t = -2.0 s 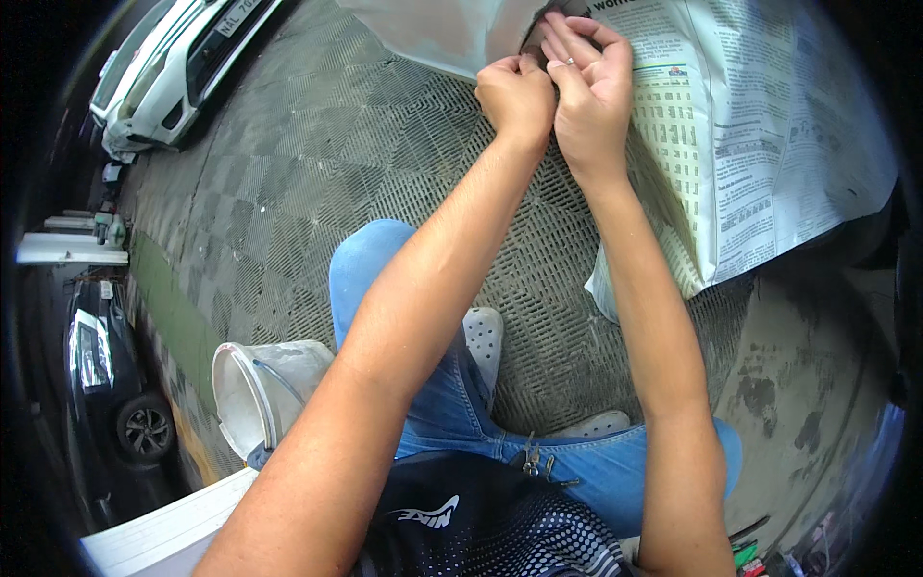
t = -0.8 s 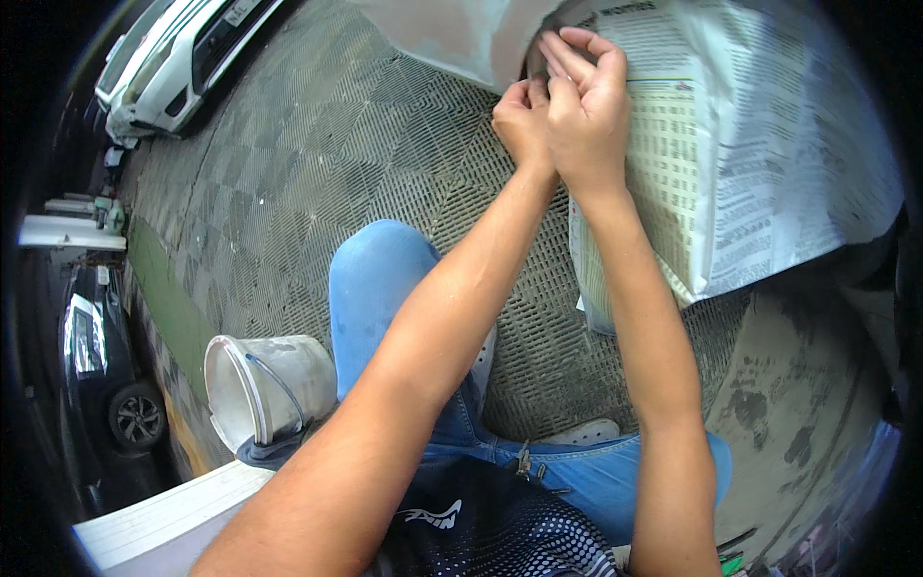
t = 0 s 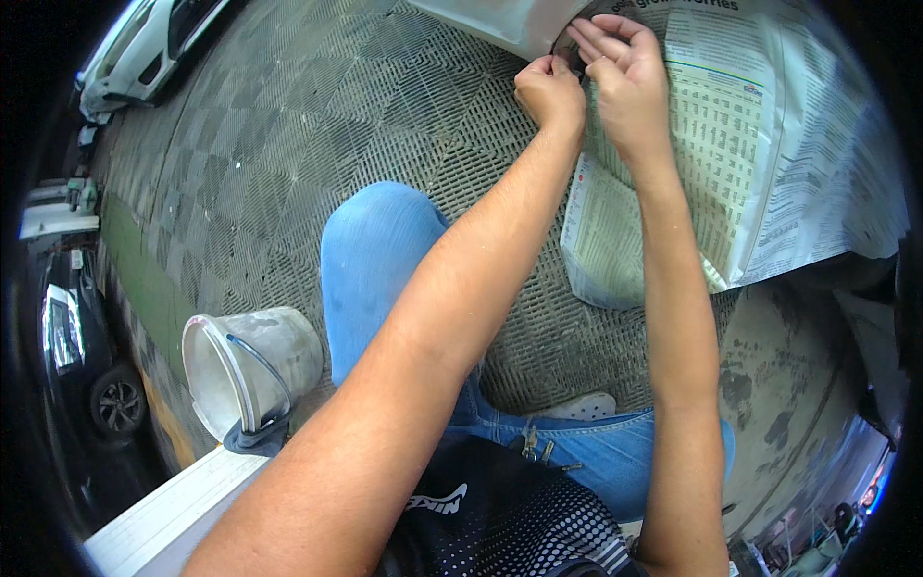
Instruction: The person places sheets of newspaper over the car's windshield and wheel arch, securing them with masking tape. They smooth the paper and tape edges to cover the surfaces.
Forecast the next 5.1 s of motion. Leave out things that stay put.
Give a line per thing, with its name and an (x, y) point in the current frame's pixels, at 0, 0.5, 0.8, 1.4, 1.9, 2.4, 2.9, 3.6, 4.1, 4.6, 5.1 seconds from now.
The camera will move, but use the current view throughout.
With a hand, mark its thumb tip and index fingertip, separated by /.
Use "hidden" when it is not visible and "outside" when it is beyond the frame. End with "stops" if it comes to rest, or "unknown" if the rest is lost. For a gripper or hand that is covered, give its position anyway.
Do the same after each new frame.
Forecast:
newspaper sheet with taped edge: (750, 151) (758, 156) (756, 155) (765, 157) (754, 152) (754, 155) (740, 156) (749, 152) (744, 171) (747, 157) (681, 141)
left hand: (559, 57)/(566, 65) (556, 60)/(567, 67) (552, 56)/(565, 63) (562, 60)/(569, 71) (552, 68)/(555, 77) (546, 116)/(533, 126) (539, 157)/(523, 149) (565, 131)/(561, 133) (502, 112)/(501, 115) (463, 91)/(456, 102) (473, 62)/(477, 74)
right hand: (599, 60)/(600, 21) (597, 62)/(597, 26) (587, 66)/(591, 30) (558, 67)/(559, 48) (574, 71)/(566, 53) (561, 90)/(557, 61) (539, 129)/(556, 99) (567, 115)/(571, 96) (545, 108)/(546, 98) (523, 94)/(548, 62) (553, 146)/(563, 132)

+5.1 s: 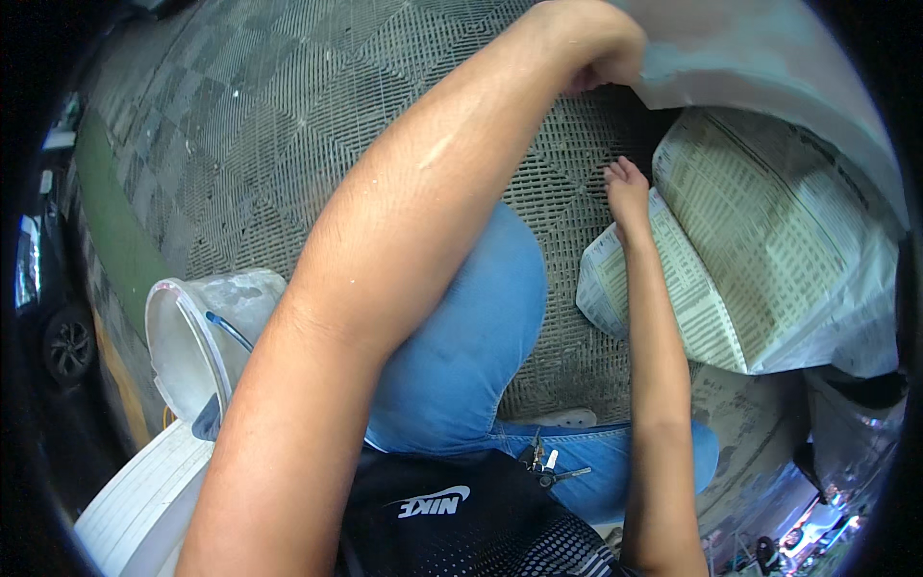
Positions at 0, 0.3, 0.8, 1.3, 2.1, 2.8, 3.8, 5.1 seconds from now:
newspaper sheet with taped edge: (757, 245) (742, 241) (761, 252) (804, 265) (804, 265) (791, 263) (811, 253) (743, 308)
left hand: (592, 74)/(587, 85) (593, 62)/(583, 70) (583, 67)/(577, 82) (572, 103)/(563, 110) (587, 116)/(584, 107) (560, 86)/(540, 86) (546, 60)/(539, 61) (806, 207)/(838, 214)
right hand: (606, 169)/(617, 156) (636, 219)/(634, 188) (650, 201)/(664, 162) (620, 345)/(619, 308) (883, 364)/(886, 378) unknown

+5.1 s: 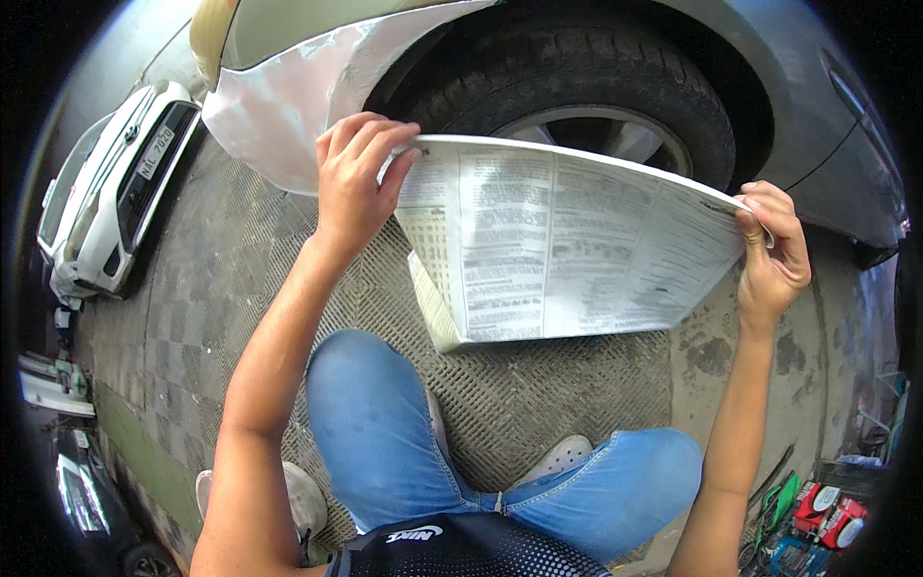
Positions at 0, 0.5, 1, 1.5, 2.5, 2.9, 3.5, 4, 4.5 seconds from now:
newspaper sheet with taped edge: (548, 245) (644, 271) (566, 237) (507, 189) (467, 161) (470, 166) (470, 175) (531, 170) (549, 165)
left hand: (416, 156)/(420, 127) (522, 246)/(519, 234) (436, 137)/(419, 92) (463, 60)/(441, 63) (424, 13)/(396, 43) (428, 15)/(400, 43) (429, 17)/(405, 40) (441, 26)/(419, 42) (432, 55)/(398, 55)
right hand: (740, 214)/(750, 207) (794, 105)/(791, 90) (568, 34)/(580, 19) outside outside/(605, 4) outside outside (500, 26)/(510, 10) (497, 31)/(512, 5)

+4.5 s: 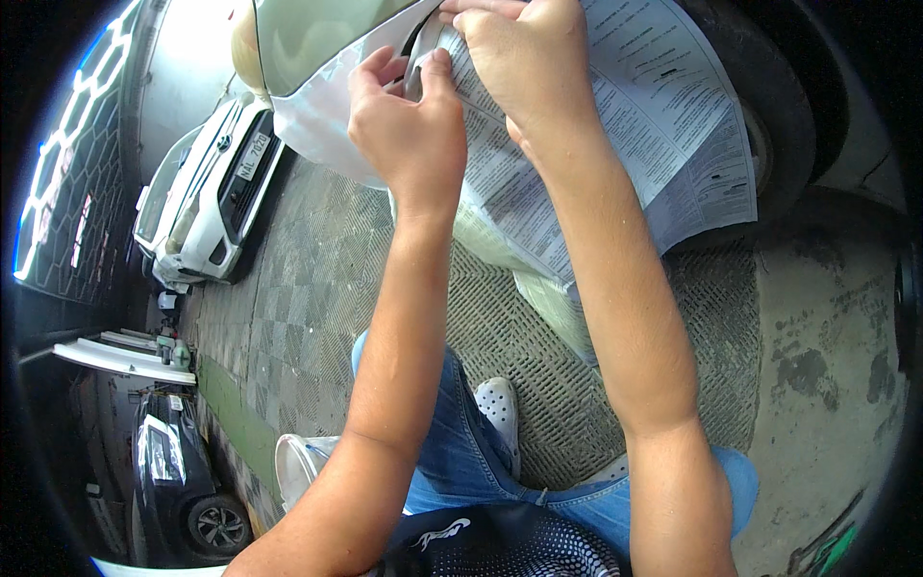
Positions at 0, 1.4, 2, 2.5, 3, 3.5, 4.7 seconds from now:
newspaper sheet with taped edge: (613, 144) (584, 159) (570, 146) (570, 154) (567, 163) (567, 167) (571, 172)
left hand: (429, 54)/(406, 60) (400, 89)/(398, 106) (402, 92)/(401, 106) (403, 90)/(404, 105) (398, 143)/(389, 149) (408, 160)/(403, 167) (421, 158)/(422, 169)
right hand: (476, 14)/outside (449, 40)/(455, 12) (430, 80)/(438, 47) (437, 87)/(445, 55) (422, 78)/(432, 57) (424, 80)/(433, 60) (406, 125)/(413, 122)

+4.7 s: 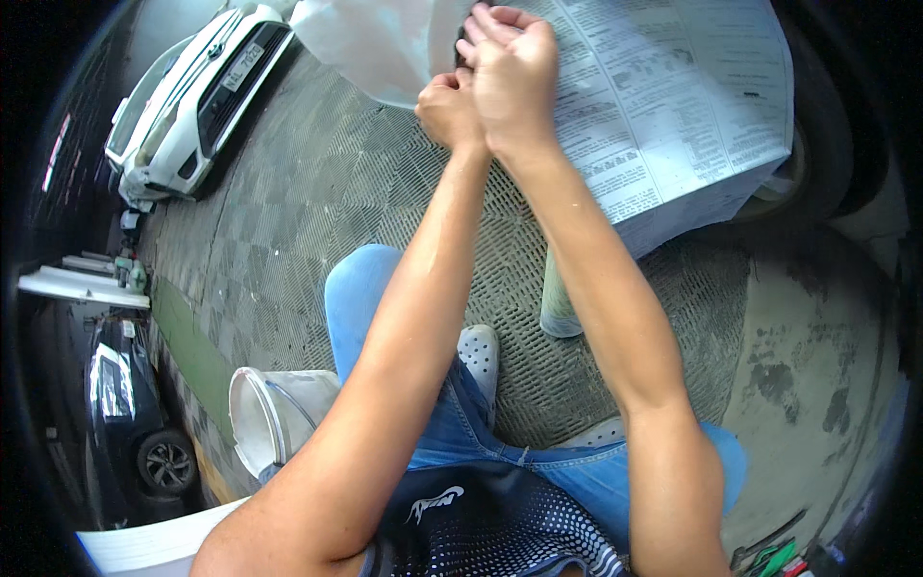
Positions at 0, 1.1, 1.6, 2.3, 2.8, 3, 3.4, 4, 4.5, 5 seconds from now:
newspaper sheet with taped edge: (627, 130) (637, 130) (640, 134) (644, 128) (650, 133) (650, 136) (646, 138) (645, 140) (645, 145) (653, 146)
left hand: (463, 72)/(457, 85) (478, 89)/(482, 98) (489, 99)/(477, 102) (502, 137)/(495, 132) (507, 141)/(510, 137) (507, 137)/(511, 138) (501, 131)/(506, 128) (509, 131)/(515, 134) (507, 127)/(513, 129) (513, 124)/(514, 132)
right hand: (478, 27)/(484, 28) (488, 65)/(487, 49) (485, 88)/(483, 62) (493, 88)/(487, 62) (497, 91)/(491, 62) (496, 97)/(493, 67) (489, 118)/(487, 84) (486, 132)/(487, 105) (491, 137)/(492, 117) (493, 145)/(497, 125)

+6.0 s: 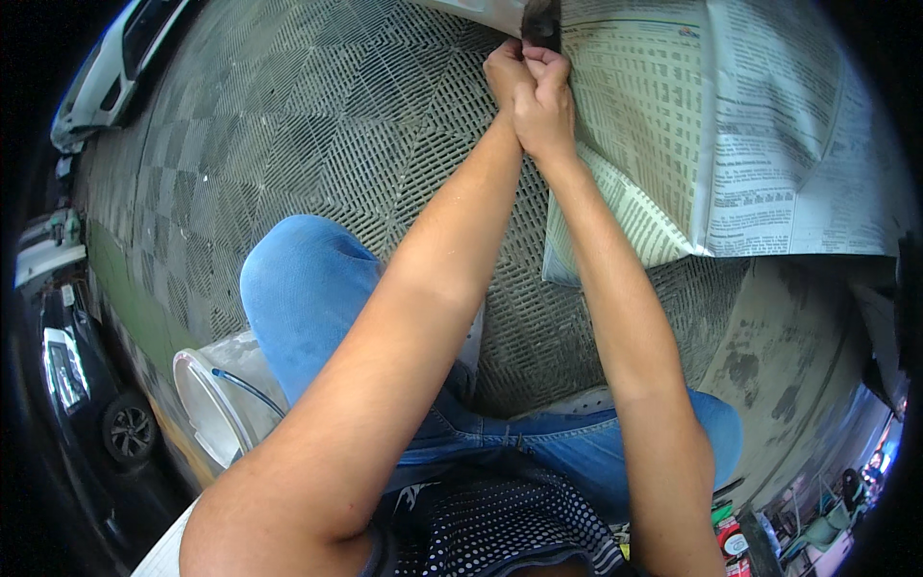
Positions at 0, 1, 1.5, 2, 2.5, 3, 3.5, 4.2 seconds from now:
newspaper sheet with taped edge: (721, 137) (711, 118) (719, 88) (677, 99) stops
dark smartphone: hidden hidden hidden hidden (482, 462) (476, 455) outside hidden
left hand: (539, 53)/(537, 59) (538, 71)/(517, 50) (359, 38)/(365, 28) (460, 86)/(452, 95) (408, 173)/(406, 179) (476, 221)/(484, 220) (227, 467)/(352, 445) unknown
right hand: (522, 78)/(536, 54) (500, 73)/(517, 44) (482, 64)/(489, 42) (486, 228)/(459, 213) (530, 505)/(520, 513) (480, 448)/(461, 445) outside unknown

